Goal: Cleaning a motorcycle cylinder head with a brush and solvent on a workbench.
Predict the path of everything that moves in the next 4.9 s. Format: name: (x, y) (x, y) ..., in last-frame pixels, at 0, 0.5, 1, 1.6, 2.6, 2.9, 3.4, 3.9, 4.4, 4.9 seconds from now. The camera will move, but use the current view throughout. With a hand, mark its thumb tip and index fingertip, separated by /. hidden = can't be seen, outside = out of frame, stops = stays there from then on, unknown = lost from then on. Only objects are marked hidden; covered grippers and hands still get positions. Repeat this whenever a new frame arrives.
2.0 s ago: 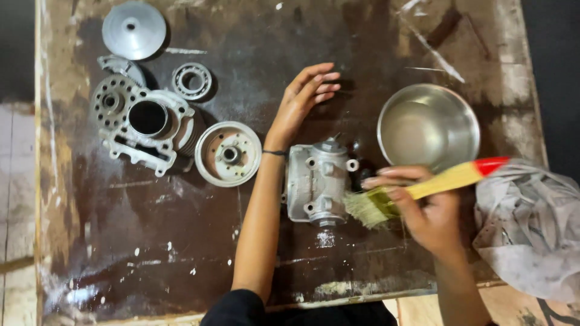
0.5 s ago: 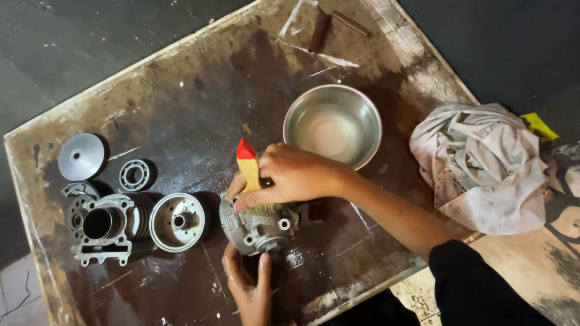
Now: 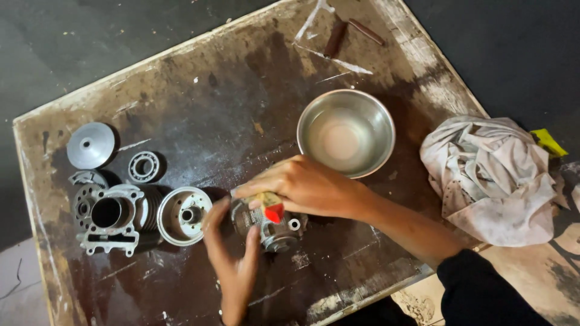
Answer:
yellow paintbrush with red tip: (270, 203) (278, 169) (284, 140) (278, 144) (282, 177) (281, 204) (288, 253) (282, 277) (289, 270) (291, 266)
left hand: (252, 222)/(226, 202) (225, 217)/(243, 182) (225, 202)/(252, 185) (230, 201)/(256, 188) (232, 201)/(257, 188) (232, 201)/(256, 188) (231, 205)/(252, 193) (230, 205)/(255, 194) stops
right hand: (255, 210)/(237, 193) (258, 202)/(247, 194) (267, 159)/(268, 151) (265, 156)/(259, 155) (264, 198)/(257, 192) (268, 218)/(258, 207) (275, 258)/(254, 251) (277, 270)/(253, 265) (287, 254)/(259, 257) (291, 259)/(264, 262)

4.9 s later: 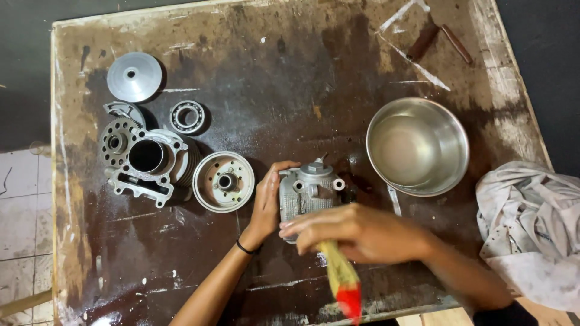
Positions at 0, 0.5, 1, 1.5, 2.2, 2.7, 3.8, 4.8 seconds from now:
yellow paintbrush with red tip: (331, 252) (329, 271) (324, 270) (320, 267) (327, 246) (331, 240) (329, 252) (321, 251)
right hand: (329, 244)/(305, 241) (328, 259)/(304, 257) (330, 267)/(298, 262) (326, 256)/(294, 257) (323, 249)/(301, 243) (332, 233)/(308, 229) (329, 241)/(304, 234) (326, 241)/(303, 237)

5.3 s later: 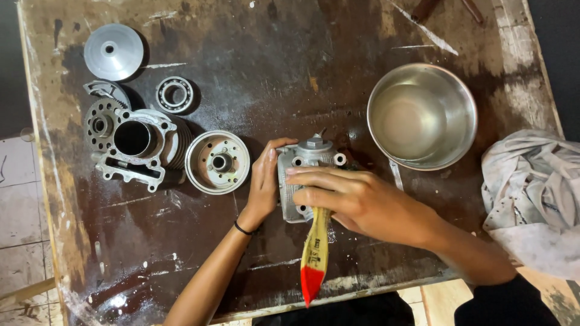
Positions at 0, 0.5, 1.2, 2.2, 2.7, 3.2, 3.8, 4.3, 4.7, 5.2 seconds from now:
yellow paintbrush with red tip: (320, 224) (325, 227) (323, 237) (322, 229) (330, 249) (320, 230) (321, 225) (327, 229) (321, 223) (330, 232)

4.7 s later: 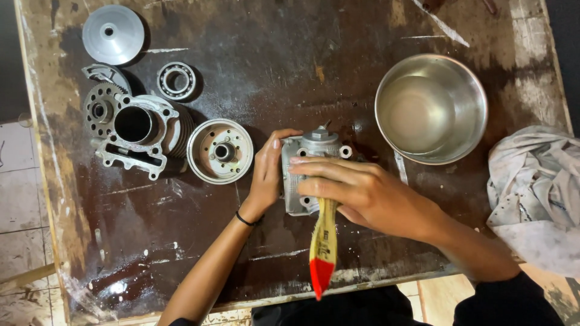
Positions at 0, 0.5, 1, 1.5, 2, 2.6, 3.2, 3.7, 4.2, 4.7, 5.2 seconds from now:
yellow paintbrush with red tip: (326, 216) (335, 225) (332, 229) (327, 214) (334, 228) (333, 234) (327, 220) (331, 212) (332, 223) (330, 209) (330, 234)
right hand: (331, 205)/(303, 203) (330, 213)/(304, 209) (329, 212)/(303, 208) (328, 212)/(301, 204) (328, 216)/(302, 210) (328, 212)/(301, 209) (328, 213)/(303, 204) (325, 211)/(300, 204) (330, 212)/(302, 206) (319, 212)/(299, 204) (326, 214)/(301, 211)

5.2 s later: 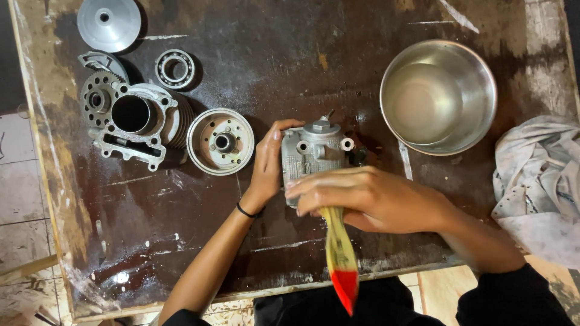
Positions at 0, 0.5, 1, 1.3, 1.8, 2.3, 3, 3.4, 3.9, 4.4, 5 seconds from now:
yellow paintbrush with red tip: (334, 226) (335, 204) (330, 211) (328, 205) (334, 221) (332, 208) (333, 223) (333, 221) (331, 205) (330, 209) (330, 214)
right hand: (331, 206)/(305, 202) (332, 202)/(303, 194) (331, 204)/(303, 192) (331, 199)/(302, 188) (332, 202)/(305, 197) (330, 205)/(300, 197) (331, 211)/(301, 202) (332, 212)/(301, 202) (325, 203)/(298, 193) stops

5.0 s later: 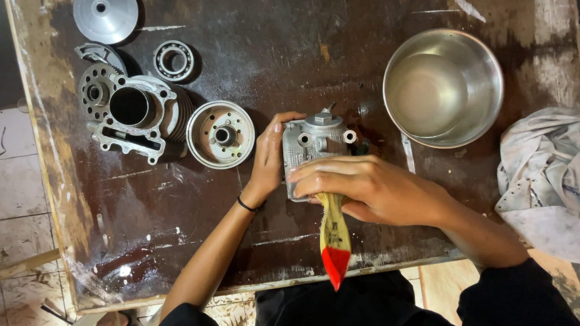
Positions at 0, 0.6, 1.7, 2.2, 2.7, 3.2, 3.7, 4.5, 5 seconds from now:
right hand: (332, 202)/(298, 192) (334, 202)/(299, 192) (325, 200)/(297, 189) (337, 203)/(299, 194) (335, 201)/(298, 192) (331, 198)/(298, 188) (335, 197)/(297, 189) (330, 193)/(298, 183) (328, 191)/(298, 181)

